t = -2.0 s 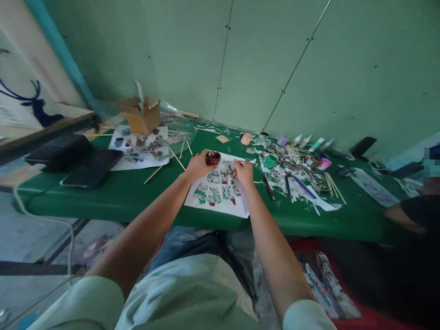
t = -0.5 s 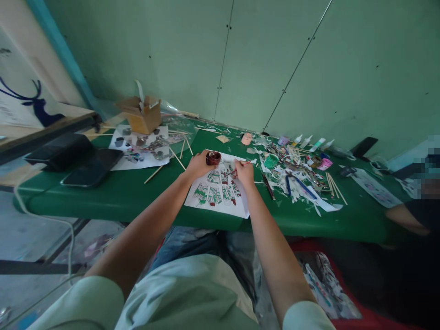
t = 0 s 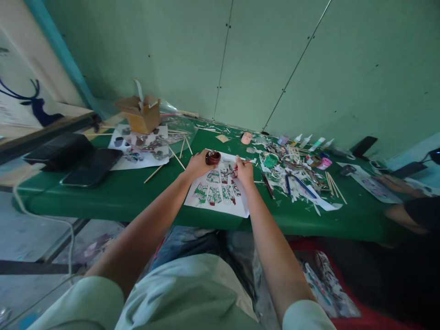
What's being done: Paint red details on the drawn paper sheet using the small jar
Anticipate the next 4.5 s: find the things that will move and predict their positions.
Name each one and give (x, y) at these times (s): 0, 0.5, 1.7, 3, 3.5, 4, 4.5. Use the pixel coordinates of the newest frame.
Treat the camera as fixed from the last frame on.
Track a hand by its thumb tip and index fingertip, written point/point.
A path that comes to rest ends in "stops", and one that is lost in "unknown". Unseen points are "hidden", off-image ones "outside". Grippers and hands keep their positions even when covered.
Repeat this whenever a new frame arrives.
right hand: (237, 156)/(235, 167) (233, 157)/(235, 168) (250, 152)/(241, 161) (241, 153)/(238, 162) (237, 154)/(235, 166) (233, 158)/(234, 169) (233, 159)/(234, 170)

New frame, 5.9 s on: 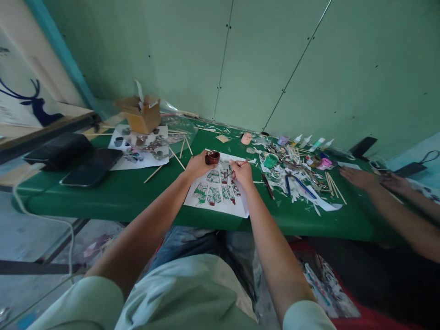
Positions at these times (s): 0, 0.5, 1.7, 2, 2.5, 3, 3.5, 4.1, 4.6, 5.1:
left hand: (217, 165)/(210, 156) (217, 165)/(210, 156) (217, 166)/(211, 156) (217, 165)/(210, 156) (216, 166)/(210, 156) (216, 169)/(219, 154) (215, 168)/(219, 154) (215, 168)/(218, 154) stops
right hand: (231, 160)/(234, 171) (231, 160)/(234, 171) (231, 160)/(234, 171) (231, 160)/(234, 170) (232, 159)/(235, 170) (247, 153)/(239, 161) (245, 153)/(236, 161) (244, 153)/(238, 161) (241, 153)/(237, 162) (234, 158)/(235, 169)

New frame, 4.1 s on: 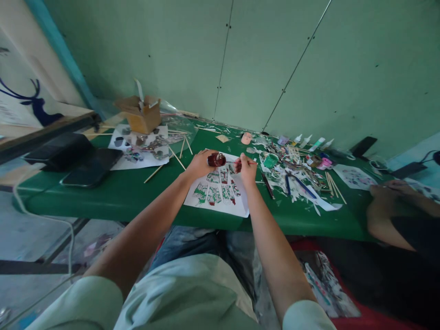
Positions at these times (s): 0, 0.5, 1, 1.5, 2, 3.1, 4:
right hand: (244, 153)/(238, 161) (242, 153)/(237, 162) (234, 158)/(235, 169) stops

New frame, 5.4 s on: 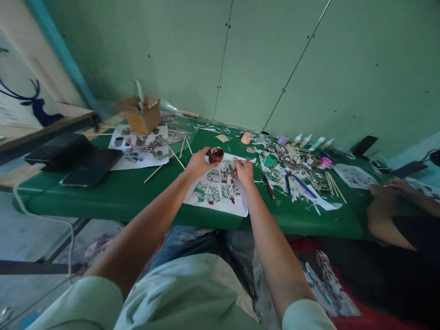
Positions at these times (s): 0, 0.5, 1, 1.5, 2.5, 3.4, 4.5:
right hand: (234, 157)/(235, 168) (243, 153)/(238, 163) (242, 154)/(234, 161) (248, 153)/(240, 161) (234, 158)/(235, 168) (235, 159)/(235, 167) (239, 155)/(235, 166)

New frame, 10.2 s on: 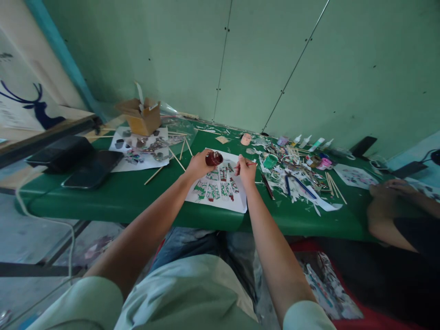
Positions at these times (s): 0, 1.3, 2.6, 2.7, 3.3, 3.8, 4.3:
right hand: (240, 155)/(238, 166) (232, 161)/(235, 170) stops

